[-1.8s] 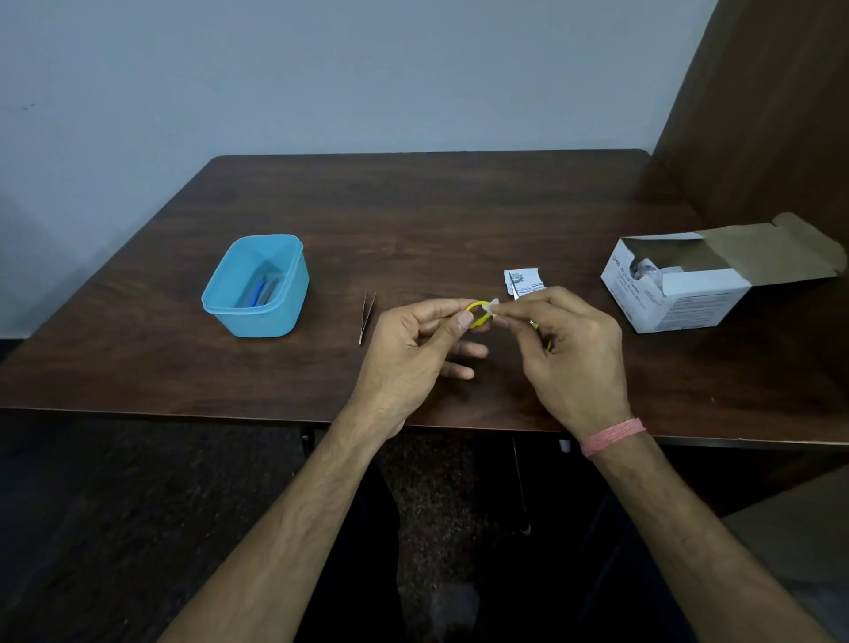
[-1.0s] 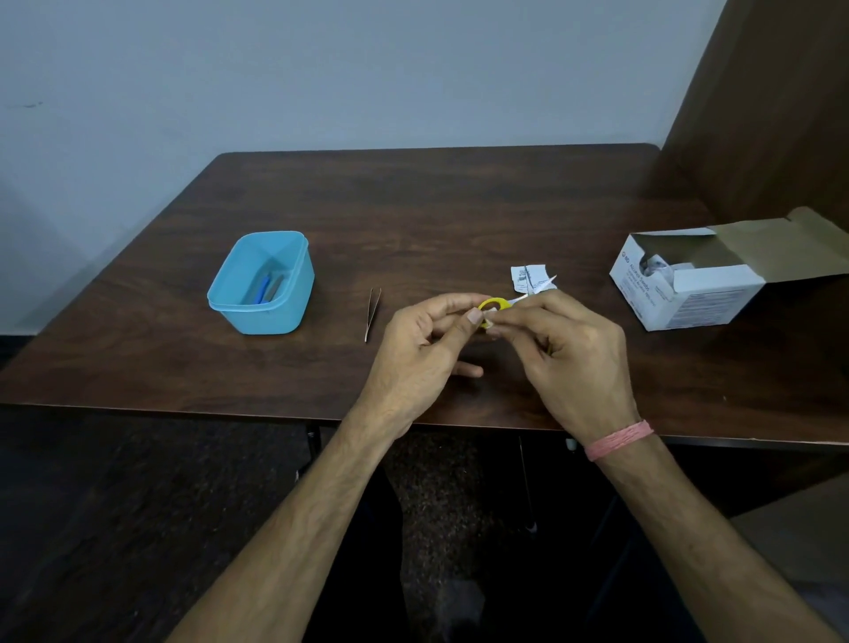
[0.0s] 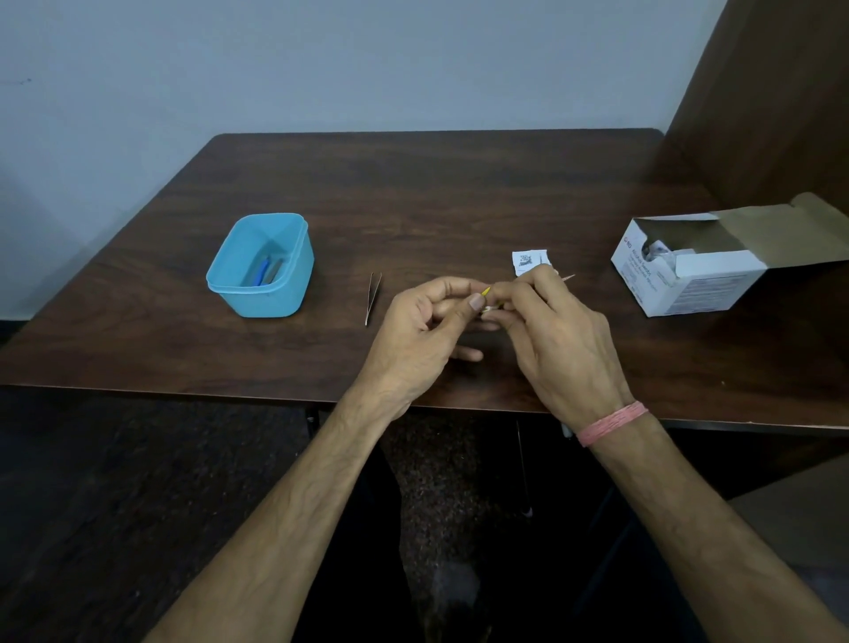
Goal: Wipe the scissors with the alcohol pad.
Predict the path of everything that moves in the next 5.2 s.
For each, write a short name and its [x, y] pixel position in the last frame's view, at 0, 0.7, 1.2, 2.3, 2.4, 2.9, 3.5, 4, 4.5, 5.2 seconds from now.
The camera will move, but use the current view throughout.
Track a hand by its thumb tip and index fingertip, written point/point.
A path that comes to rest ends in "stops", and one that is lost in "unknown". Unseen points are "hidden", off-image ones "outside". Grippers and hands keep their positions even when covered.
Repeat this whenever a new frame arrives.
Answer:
small yellow-handled scissors: [490, 294] [474, 314] [469, 299] [457, 280] [461, 281] [480, 288] [483, 290] [484, 292] [477, 285] [461, 277]
small white alcohol pad: [488, 309] [479, 317] hidden [476, 309] [479, 304] [485, 298] [485, 296] [479, 310] [472, 317] [494, 298]
left hand: [476, 297]/[488, 289] [469, 281]/[482, 317] [471, 277]/[482, 317] [449, 273]/[462, 272] [453, 275]/[462, 278] [467, 286]/[469, 281] [469, 286]/[475, 282] [473, 287]/[476, 284] [463, 280]/[470, 278] [444, 274]/[453, 272]
right hand: [498, 306]/[494, 293] [491, 313]/[482, 304] [485, 331]/[454, 317] [506, 312]/[488, 296] [513, 310]/[492, 293] [500, 303]/[495, 294] [517, 303]/[501, 299] [502, 313]/[489, 310] [495, 314]/[490, 307] [522, 298]/[510, 290]

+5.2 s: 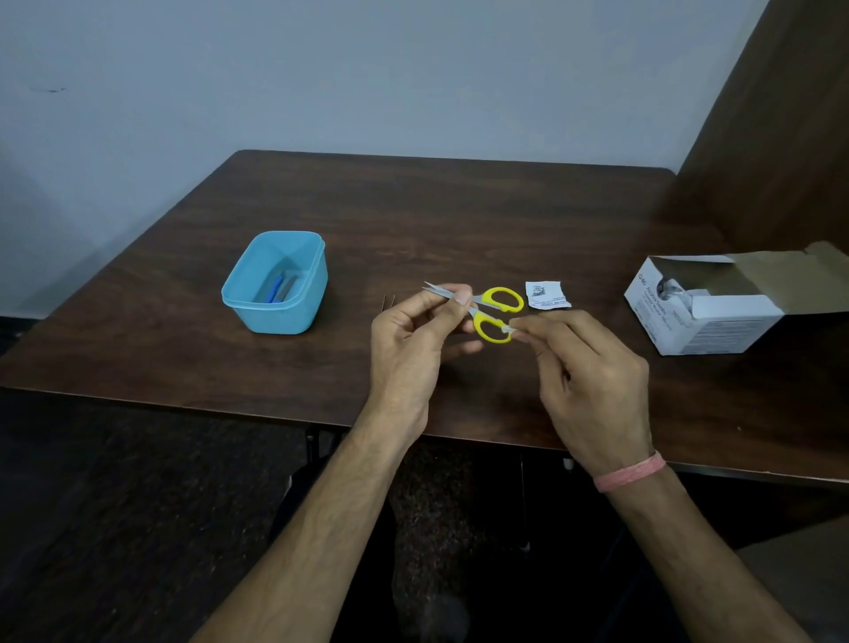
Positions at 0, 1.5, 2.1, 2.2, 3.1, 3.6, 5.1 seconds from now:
small yellow-handled scissors: [476, 305] [490, 327] [498, 329] [492, 329] [507, 343] [515, 351] [512, 354]
small white alcohol pad: [508, 329] [519, 319] [511, 327] [518, 324] [524, 316] [519, 329] [509, 330]
left hand: [460, 301]/[468, 299] [482, 312]/[489, 309] [488, 311]/[487, 317] [488, 307]/[485, 326] [508, 332]/[510, 334] [515, 344]/[522, 346] [519, 342]/[525, 346]
right hand: [537, 331]/[525, 321] [527, 325]/[527, 327] [519, 331]/[518, 336] [526, 328]/[525, 334] [534, 323]/[536, 320] [529, 326]/[534, 322] [514, 334]/[516, 335]

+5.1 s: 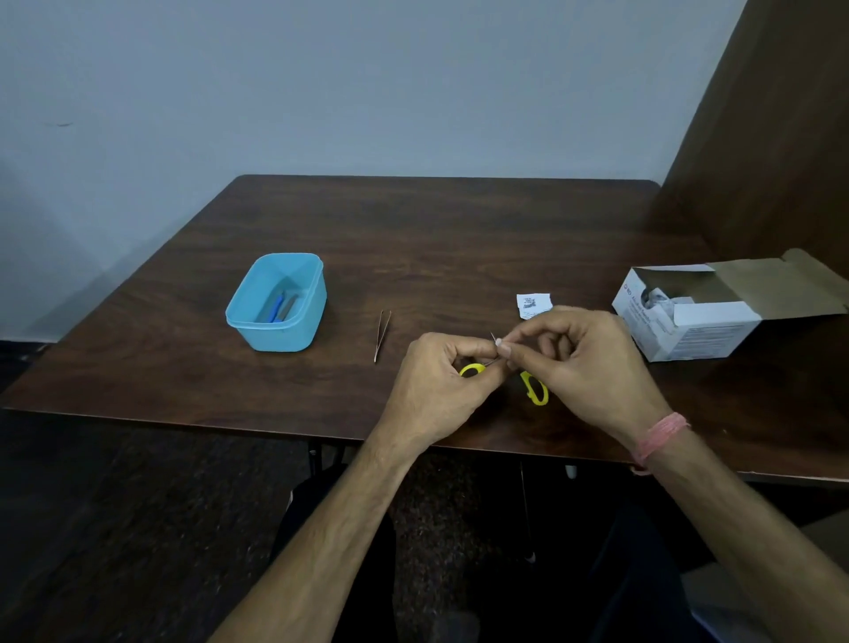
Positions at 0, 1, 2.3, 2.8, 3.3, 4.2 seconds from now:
small yellow-handled scissors: [504, 365] [494, 372] [508, 359] [502, 352] [494, 345] [490, 341]
small white alcohol pad: [500, 342] [504, 345] [509, 360] [506, 356] [504, 348] [502, 343]
left hand: [510, 353]/[517, 357] [495, 344]/[486, 384] [495, 344]/[503, 359] [494, 343]/[502, 354] [488, 337]/[495, 347] [485, 333]/[495, 347]
right hand: [505, 346]/[507, 347] [513, 357]/[514, 352] [523, 368]/[523, 364] [517, 362]/[515, 357] [514, 358]/[515, 354] [517, 348]/[509, 347]

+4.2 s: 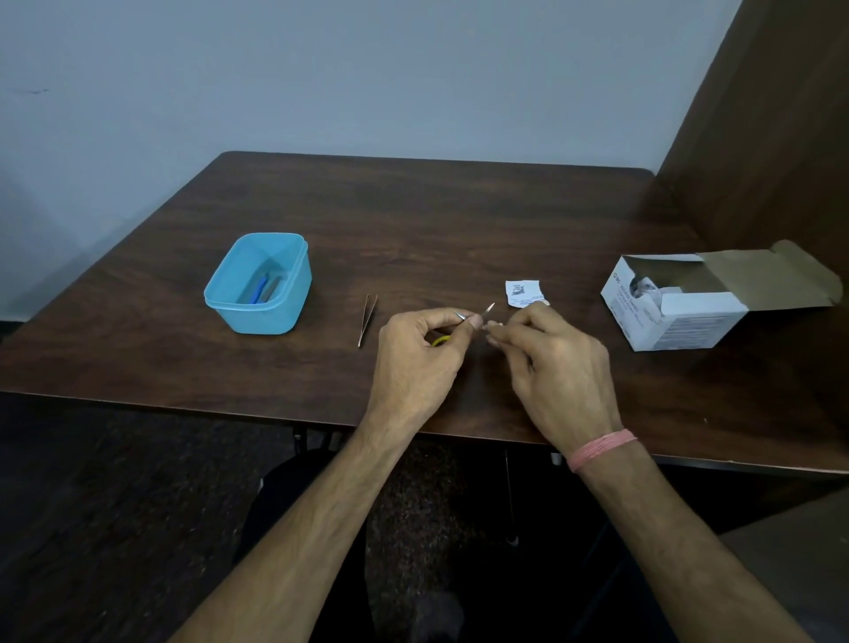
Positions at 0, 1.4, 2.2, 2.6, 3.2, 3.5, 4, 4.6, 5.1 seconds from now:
small yellow-handled scissors: [476, 327] [467, 325] [470, 328] [463, 325] [465, 325] [462, 322] [463, 323] [459, 319] [455, 310]
left hand: [471, 319]/[481, 334] [472, 328]/[471, 328] [474, 327]/[479, 327] [468, 324]/[473, 327] [469, 322]/[473, 323] [467, 318]/[472, 321] [468, 317]/[472, 321] [463, 314]/[469, 315] [454, 312]/[460, 306]
right hand: [503, 335]/[495, 334] [510, 334]/[505, 332] [511, 336]/[505, 328] [508, 343]/[494, 338] [497, 343]/[499, 338] [498, 348]/[507, 348] [500, 348]/[504, 346] [502, 329]/[504, 332] [501, 336]/[501, 340]

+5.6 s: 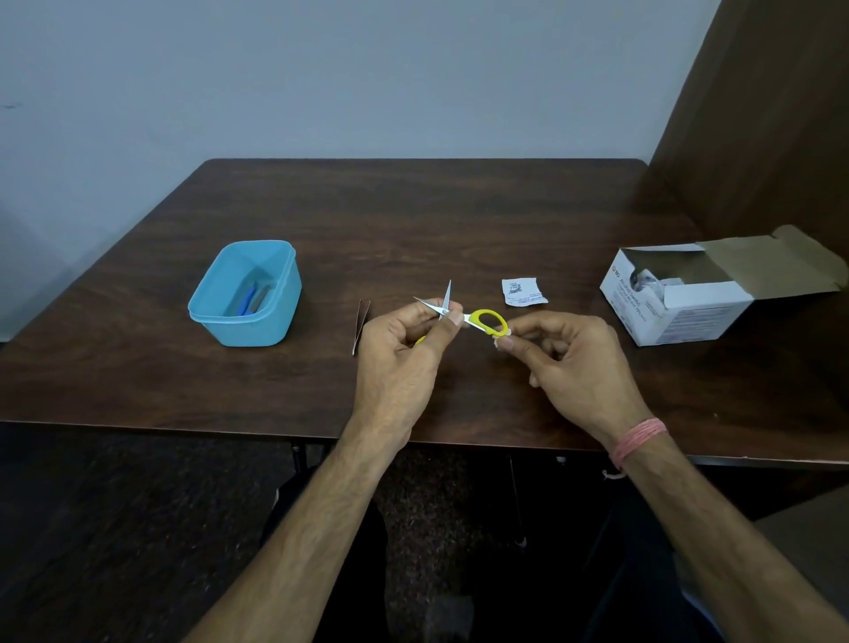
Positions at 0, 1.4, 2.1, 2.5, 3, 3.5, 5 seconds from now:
small yellow-handled scissors: [455, 316] [462, 310] [477, 329] [480, 336] [481, 334] [474, 344] [476, 331]
small white alcohol pad: [500, 339] [512, 330] [478, 314] [477, 303] [488, 295] [474, 334] hidden
left hand: [454, 313]/[460, 310] [447, 299]/[468, 304] [465, 322]/[480, 323] [462, 322]/[478, 325] [473, 321]/[485, 316] [469, 315]/[471, 317] [462, 318]/[453, 315]
right hand: [503, 342]/[500, 338] [517, 329]/[514, 336] [489, 324]/[484, 317] [489, 310]/[488, 304] [502, 304]/[504, 297] [492, 344]/[483, 336] [474, 364]/[467, 356]

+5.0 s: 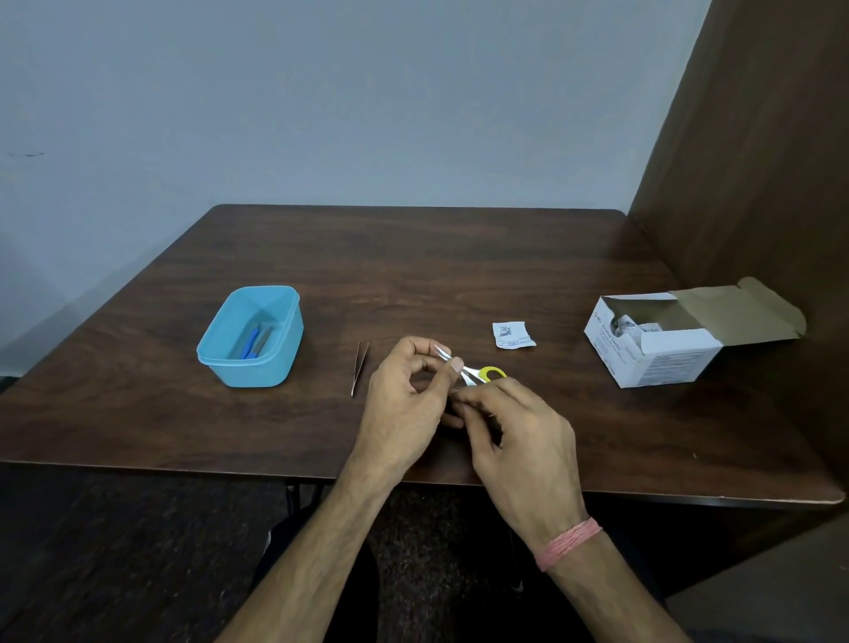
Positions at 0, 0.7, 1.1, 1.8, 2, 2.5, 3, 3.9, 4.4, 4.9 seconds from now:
small yellow-handled scissors: [468, 374] [470, 380] [466, 381] [468, 395] [466, 393] [469, 393] [469, 394] [475, 398] stops
small white alcohol pad: hidden [457, 402] [458, 399] [464, 396] [464, 399] [465, 406] [461, 412] [468, 443] [470, 412] [473, 397]
left hand: [455, 361]/[447, 359] [458, 365]/[447, 361] [454, 368]/[448, 357] [457, 376]/[458, 365] [454, 375]/[456, 363] [462, 373]/[455, 362] [463, 373]/[459, 363] stops
right hand: [466, 406]/[460, 398] [470, 409]/[467, 404] [467, 410]/[465, 405] [480, 399]/[469, 395] [478, 395]/[467, 393] [484, 411]/[472, 408] [479, 417]/[469, 414] [488, 442]/[475, 441] [484, 419]/[477, 413] [482, 401]/[481, 400]

